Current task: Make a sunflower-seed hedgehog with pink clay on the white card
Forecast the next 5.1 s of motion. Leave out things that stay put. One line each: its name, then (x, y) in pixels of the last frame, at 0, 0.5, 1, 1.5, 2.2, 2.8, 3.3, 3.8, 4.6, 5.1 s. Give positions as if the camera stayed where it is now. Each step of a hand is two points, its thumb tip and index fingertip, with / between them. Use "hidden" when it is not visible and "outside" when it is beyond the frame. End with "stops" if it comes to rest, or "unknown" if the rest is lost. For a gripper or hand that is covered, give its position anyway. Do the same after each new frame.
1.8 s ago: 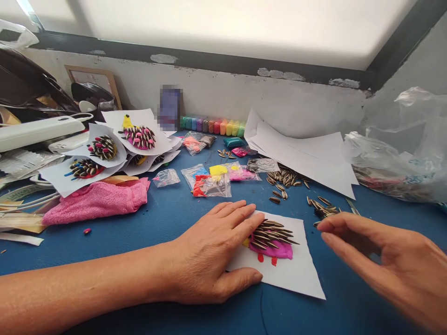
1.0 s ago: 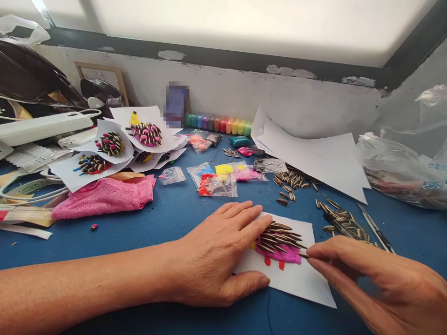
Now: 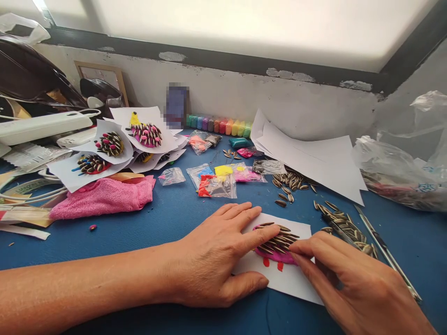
striped sunflower seed: hidden hidden hidden hidden (328, 255) (305, 256) (297, 252) (295, 250) hidden hidden
left hand: (266, 286)/(281, 230) (266, 285)/(280, 231) (267, 285)/(277, 223) stops
right hand: (298, 256)/(288, 254) (290, 254)/(285, 260) (349, 224)/(345, 229) (328, 229)/(331, 237) (330, 258)/(316, 251) (317, 266)/(307, 263) (306, 259)/(301, 260) (304, 261)/(303, 267) (346, 231)/(339, 225) (324, 227)/(311, 212)

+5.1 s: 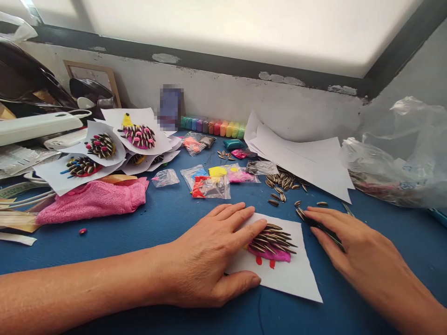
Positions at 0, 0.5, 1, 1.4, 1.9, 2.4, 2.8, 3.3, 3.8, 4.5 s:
striped sunflower seed: hidden (301, 213) (302, 246) (284, 255) (278, 253) (276, 253) hidden hidden hidden hidden
left hand: (259, 284)/(268, 224) (259, 283)/(268, 225) (259, 286)/(268, 224) (258, 285)/(267, 223) (257, 284)/(274, 227) (257, 284)/(275, 232) (257, 284)/(276, 229) (257, 285)/(269, 225) stops
right hand: (313, 225)/(302, 211) (305, 218)/(300, 219) (312, 256)/(300, 244) (298, 262)/(289, 261) (291, 262)/(282, 258) (292, 260)/(280, 259) (311, 247)/(306, 240) (307, 215)/(298, 205) (305, 208)/(294, 200) (303, 211)/(301, 217)

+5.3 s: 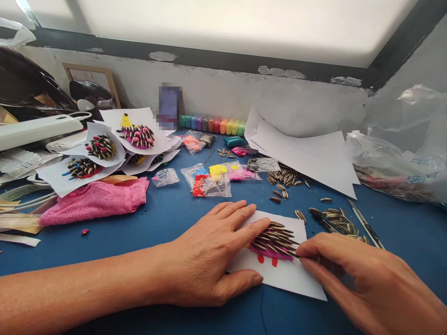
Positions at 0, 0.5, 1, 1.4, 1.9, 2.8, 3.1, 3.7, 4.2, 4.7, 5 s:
striped sunflower seed: (300, 216) (300, 216) (300, 216) (300, 216) (298, 215) (278, 263) (272, 255) (269, 253) hidden hidden hidden
right hand: (307, 257)/(302, 262) (305, 255)/(297, 257) (304, 256)/(297, 263) (314, 253)/(308, 244) (304, 217)/(295, 214) (293, 267)/(286, 270) (293, 265)/(281, 263) (286, 262)/(275, 261) (293, 261)/(278, 266) (321, 249)/(315, 240) (305, 254)/(304, 245)

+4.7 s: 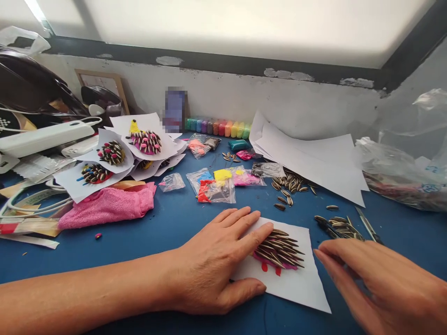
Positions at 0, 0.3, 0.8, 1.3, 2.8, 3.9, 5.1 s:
left hand: (263, 293)/(274, 227) (263, 290)/(274, 226) (258, 285)/(278, 224) (256, 263)/(278, 251) (257, 269)/(276, 250) (259, 274)/(274, 254) (265, 284)/(279, 254)
right hand: (325, 261)/(319, 251) (309, 266)/(307, 257) unknown

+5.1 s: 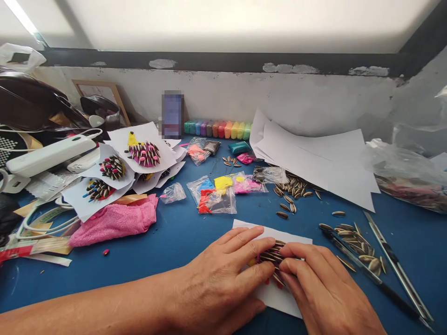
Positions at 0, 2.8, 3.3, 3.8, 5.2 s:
left hand: (265, 305)/(279, 273) (251, 290)/(270, 244) unknown

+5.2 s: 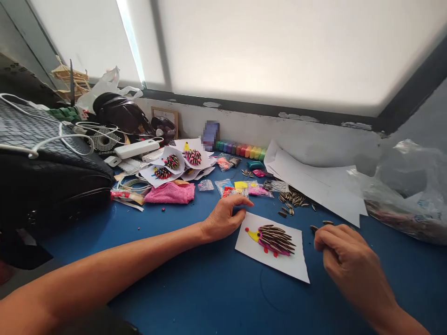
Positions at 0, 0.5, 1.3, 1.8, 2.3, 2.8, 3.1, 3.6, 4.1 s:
small clear bag of red clay: (234, 193) (234, 193) (236, 197) (236, 195) (238, 196) (238, 199) (239, 200) (249, 191) (262, 186)
left hand: (241, 211)/(254, 207) (240, 207)/(251, 210) (244, 203)/(245, 209) (238, 194)/(242, 187) (243, 193)/(243, 185) (243, 189)/(243, 182) (242, 188)/(242, 183) (250, 178)/(250, 176) (264, 186)/(254, 193)
right hand: (329, 240)/(321, 254) (324, 238)/(313, 240) (310, 234)/(310, 239) (323, 228)/(322, 229) (301, 208)/(303, 216) (284, 191)/(280, 195) (279, 197)/(277, 201) (261, 200)/(262, 202) (272, 190)/(272, 202)

